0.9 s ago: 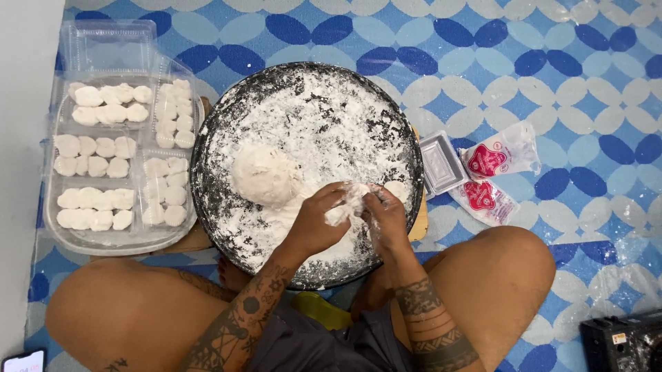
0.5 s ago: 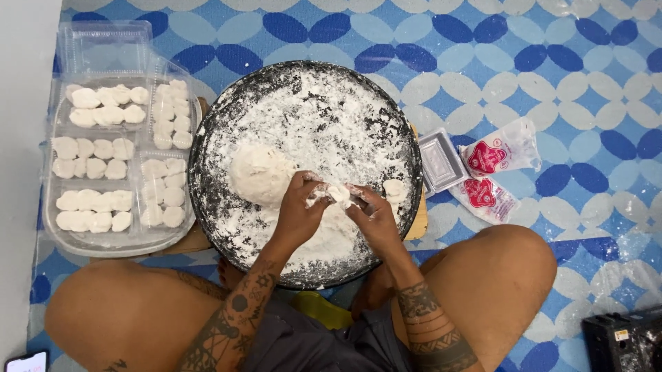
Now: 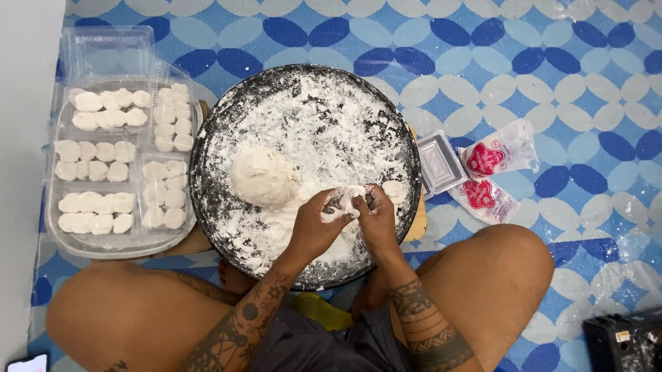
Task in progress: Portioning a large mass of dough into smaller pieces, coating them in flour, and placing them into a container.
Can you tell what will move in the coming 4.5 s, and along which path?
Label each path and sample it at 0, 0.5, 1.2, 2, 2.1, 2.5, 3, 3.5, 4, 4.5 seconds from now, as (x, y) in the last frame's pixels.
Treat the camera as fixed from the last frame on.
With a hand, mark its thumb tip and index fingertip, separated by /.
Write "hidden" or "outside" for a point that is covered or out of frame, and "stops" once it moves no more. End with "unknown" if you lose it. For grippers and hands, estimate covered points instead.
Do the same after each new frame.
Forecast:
small flour-coated dough piece: (350, 198) (342, 193) (339, 193) (335, 190) (335, 189) (341, 192) (334, 193) (339, 192) (344, 193) (339, 196)
left hand: (352, 219)/(344, 196) (334, 203)/(334, 192) (329, 195)/(327, 186) (328, 198)/(333, 189) (331, 198)/(332, 188) (334, 201)/(336, 189) (335, 206)/(331, 197) (332, 199)/(333, 191) (338, 203)/(337, 190) (333, 199)/(335, 193)
right hand: (355, 196)/(352, 194) (357, 194)/(352, 192) (342, 201)/(350, 190) (353, 193)/(355, 186) (349, 200)/(351, 191) (347, 196)/(349, 186) (342, 199)/(339, 194) (344, 193)/(349, 186) (345, 194)/(347, 194) (346, 198)/(346, 193)

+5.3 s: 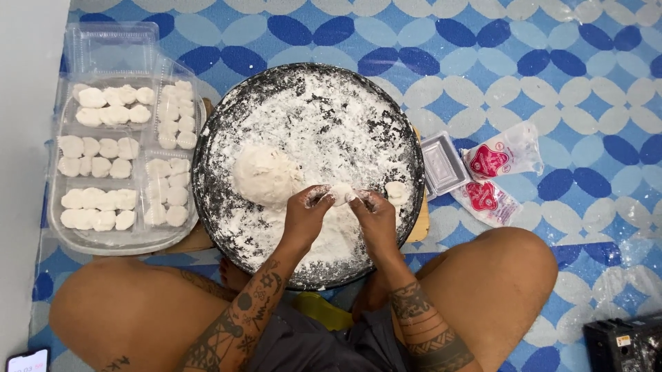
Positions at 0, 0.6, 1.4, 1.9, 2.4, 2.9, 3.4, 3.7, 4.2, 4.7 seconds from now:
small flour-coated dough piece: (341, 193) (397, 180) stops
small white dough lump: hidden hidden hidden hidden hidden (292, 178) (305, 185) (347, 189) (347, 196) (349, 183)
left hand: (334, 198)/(334, 191) (281, 177)/(275, 167) (195, 193)/(177, 177) (186, 188)/(161, 169) (270, 196)/(259, 171) (275, 194)/(266, 174) (287, 195)/(283, 187) (284, 190)/(278, 185) (297, 194)/(283, 174) (309, 195)/(305, 174)
right hand: (351, 196)/(354, 193) (395, 185)/(403, 180) (173, 172)/(202, 153) (207, 160)/(216, 165) (283, 184)/(286, 170) (294, 183)/(294, 179) (304, 192)/(306, 189) (353, 193)/(345, 185) (345, 200)/(343, 194) (347, 186)/(348, 176)

